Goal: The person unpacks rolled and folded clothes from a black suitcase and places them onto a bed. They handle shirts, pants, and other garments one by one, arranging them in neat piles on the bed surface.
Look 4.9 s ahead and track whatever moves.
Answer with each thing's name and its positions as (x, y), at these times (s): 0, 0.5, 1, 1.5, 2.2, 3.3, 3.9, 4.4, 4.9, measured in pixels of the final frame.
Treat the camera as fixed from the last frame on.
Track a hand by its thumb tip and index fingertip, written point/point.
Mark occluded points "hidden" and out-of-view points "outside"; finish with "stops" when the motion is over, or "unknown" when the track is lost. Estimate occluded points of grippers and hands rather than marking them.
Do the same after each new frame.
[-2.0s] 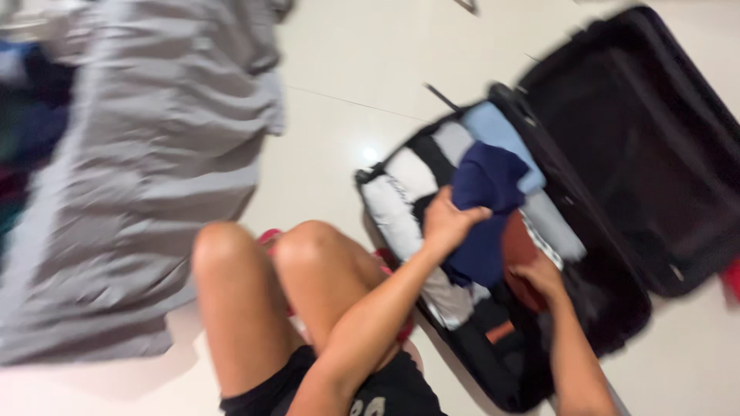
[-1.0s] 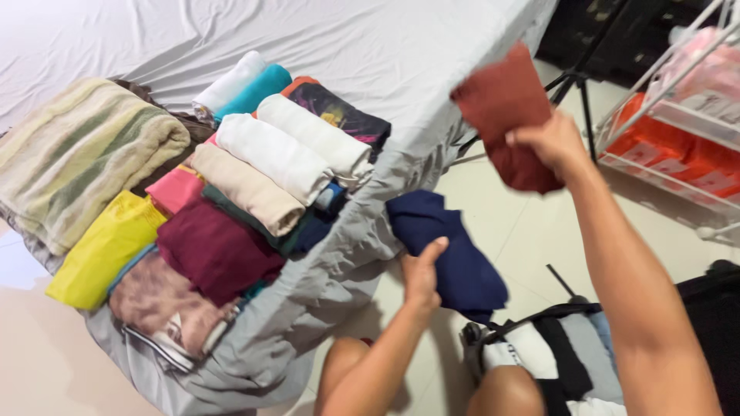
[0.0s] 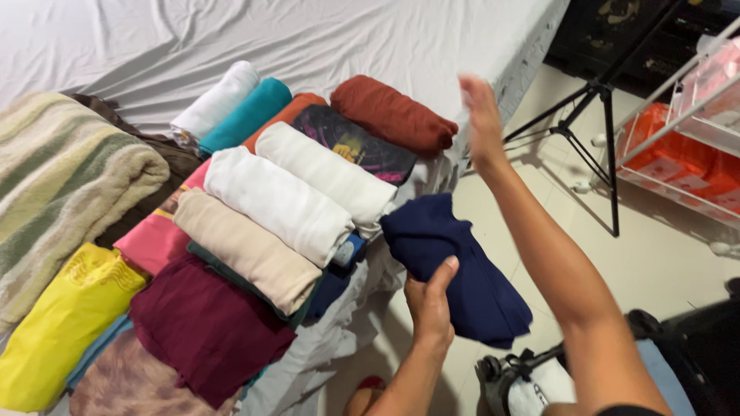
navy blue folded garment: (459, 268) (467, 270) (487, 171) (415, 75) (394, 60) hidden hidden hidden hidden
left hand: (449, 261)/(438, 244) (475, 273)/(450, 251) (454, 273)/(436, 241) (460, 273)/(441, 243) (472, 271)/(463, 245) (537, 369)/(555, 389) (534, 374)/(543, 390) (543, 386)/(541, 397) (559, 412)/(556, 414)
right hand: (476, 99)/(460, 90) (513, 331)/(476, 288) (528, 186)/(513, 170) (433, 85)/(440, 78) (389, 76)/(408, 53) outside outside outside outside

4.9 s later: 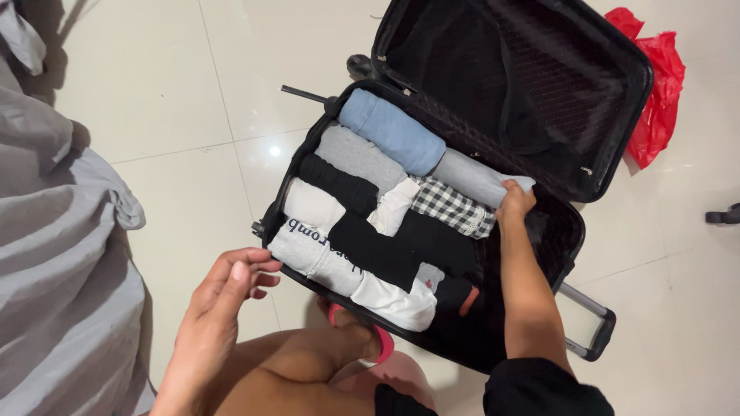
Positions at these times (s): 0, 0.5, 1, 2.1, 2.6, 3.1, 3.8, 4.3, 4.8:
light grey rolled garment: (480, 180) (459, 180) outside outside hidden outside hidden hidden hidden
left hand: (241, 266)/(266, 257) (360, 319)/(335, 253) outside/(13, 415) outside unknown
right hand: (505, 182)/(513, 176) (530, 221)/(533, 199) outside/(205, 338) outside unknown

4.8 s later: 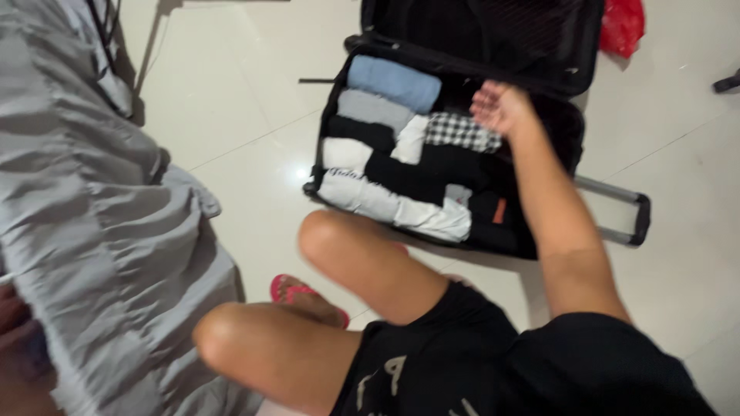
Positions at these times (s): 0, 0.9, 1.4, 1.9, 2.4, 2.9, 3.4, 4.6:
black and white checkered garment: (462, 132) (450, 123) (468, 127) (333, 172) outside outside outside hidden
left hand: outside/(7, 267) (422, 146)/(429, 144) (425, 127)/(390, 128) (316, 148)/(279, 139) (70, 266)/(53, 221) (212, 262)/(186, 248) (251, 243)/(240, 232) (301, 200)/(295, 178)
right hand: (488, 81)/(482, 85) (452, 143)/(458, 110) (469, 134)/(483, 109) (400, 178)/(367, 129) (141, 119)/(75, 42) outside outside (434, 24)/(404, 50)

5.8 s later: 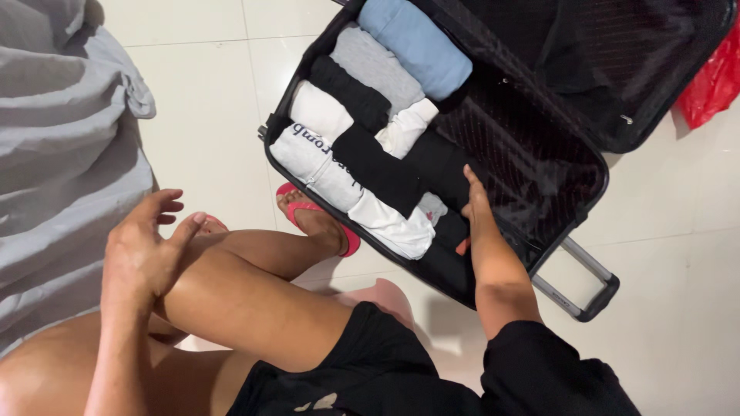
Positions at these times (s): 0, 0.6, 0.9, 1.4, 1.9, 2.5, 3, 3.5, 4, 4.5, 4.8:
black bundle with pale blue part: (441, 168) (461, 161) (474, 199) (411, 334) (230, 303) (204, 324) (142, 370) (10, 350) hidden outside outside
left hand: (200, 217)/(176, 192) (202, 211)/(180, 192) (333, 197)/(371, 203) (262, 259)/(362, 216) (19, 386)/(116, 248) (40, 366)/(38, 328) outside outside unknown
right hand: (464, 161)/(466, 178) (467, 174)/(487, 166) (464, 260)/(482, 268) outside (361, 334)/(368, 273) (295, 311)/(285, 278) (299, 295)/(284, 292) (231, 309)/(208, 286) unknown

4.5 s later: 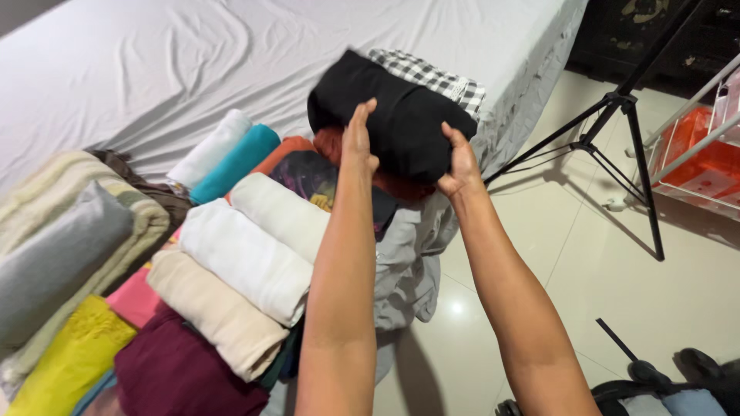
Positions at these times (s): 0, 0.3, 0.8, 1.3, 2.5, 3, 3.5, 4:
black bundle with pale blue part: (395, 118) (384, 115) (409, 140) stops
left hand: (364, 98)/(376, 96) (353, 84)/(350, 112) (407, 88)/(354, 65) outside outside outside outside outside
right hand: (446, 117)/(425, 115) (426, 119)/(412, 121) (496, 153)/(483, 156) outside outside outside outside outside

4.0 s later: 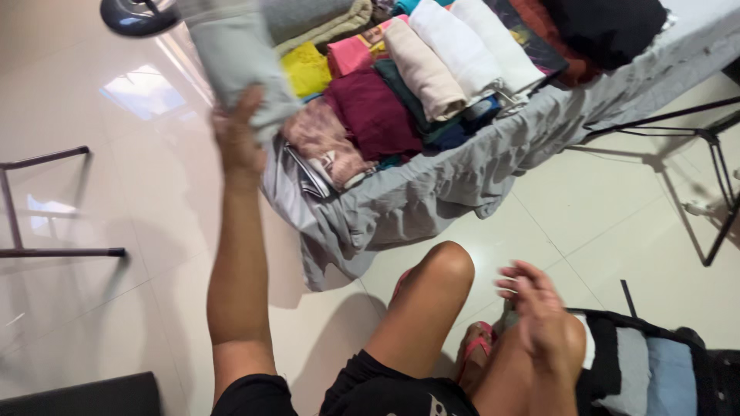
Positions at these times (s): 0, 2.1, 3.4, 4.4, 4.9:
small white folded garment: (240, 64) hidden hidden (296, 94) (296, 94)
black rolled garment: (604, 402) (604, 402) (617, 378) (570, 319) (585, 79)
left hand: (257, 98)/(239, 70) (556, 256)/(588, 240) (613, 388)/(606, 384) (506, 297)/(508, 269) (530, 36)/(533, 13)
right hand: (522, 279)/(517, 261) outside (603, 411)/(636, 399) (590, 353)/(587, 325) (641, 149)/(670, 130)

